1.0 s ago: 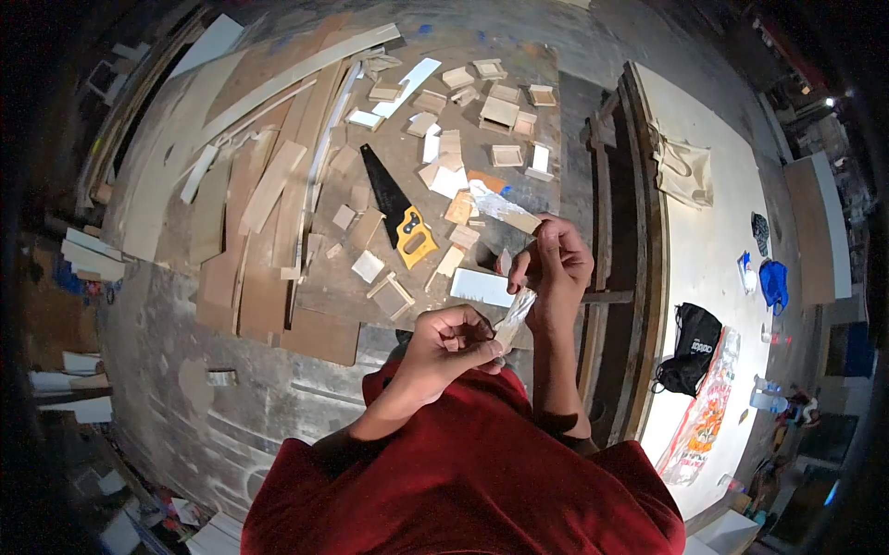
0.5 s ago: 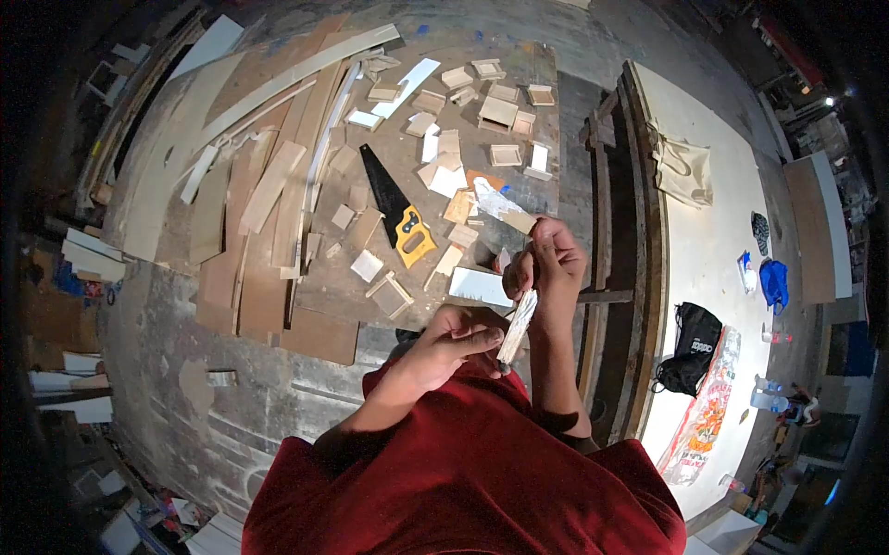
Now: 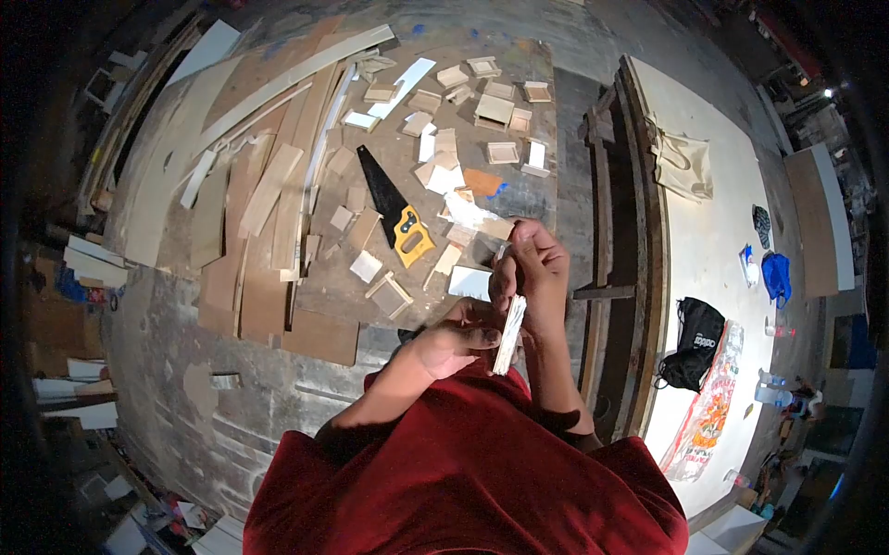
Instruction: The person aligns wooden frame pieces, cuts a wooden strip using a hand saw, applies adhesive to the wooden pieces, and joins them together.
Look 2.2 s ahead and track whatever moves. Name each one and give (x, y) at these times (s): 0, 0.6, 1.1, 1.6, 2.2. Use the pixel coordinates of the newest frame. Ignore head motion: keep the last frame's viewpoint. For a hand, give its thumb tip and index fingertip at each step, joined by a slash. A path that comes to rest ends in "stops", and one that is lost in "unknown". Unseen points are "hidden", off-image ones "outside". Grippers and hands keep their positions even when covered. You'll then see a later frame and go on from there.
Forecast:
short wooden strip with glue: (510, 334) (446, 285) (452, 267) (447, 252) (451, 255)
flat wooden glue spreader: (481, 219) (531, 257) (513, 251) stops
left hand: (489, 333)/(510, 322) (429, 291)/(453, 278) (434, 274)/(454, 262) (432, 262)/(444, 248) (441, 266)/(450, 256)
right hand: (521, 226)/(503, 237) (589, 254)/(575, 246) (548, 252)/(551, 233) (537, 244)/(535, 233) (538, 243)/(533, 236)

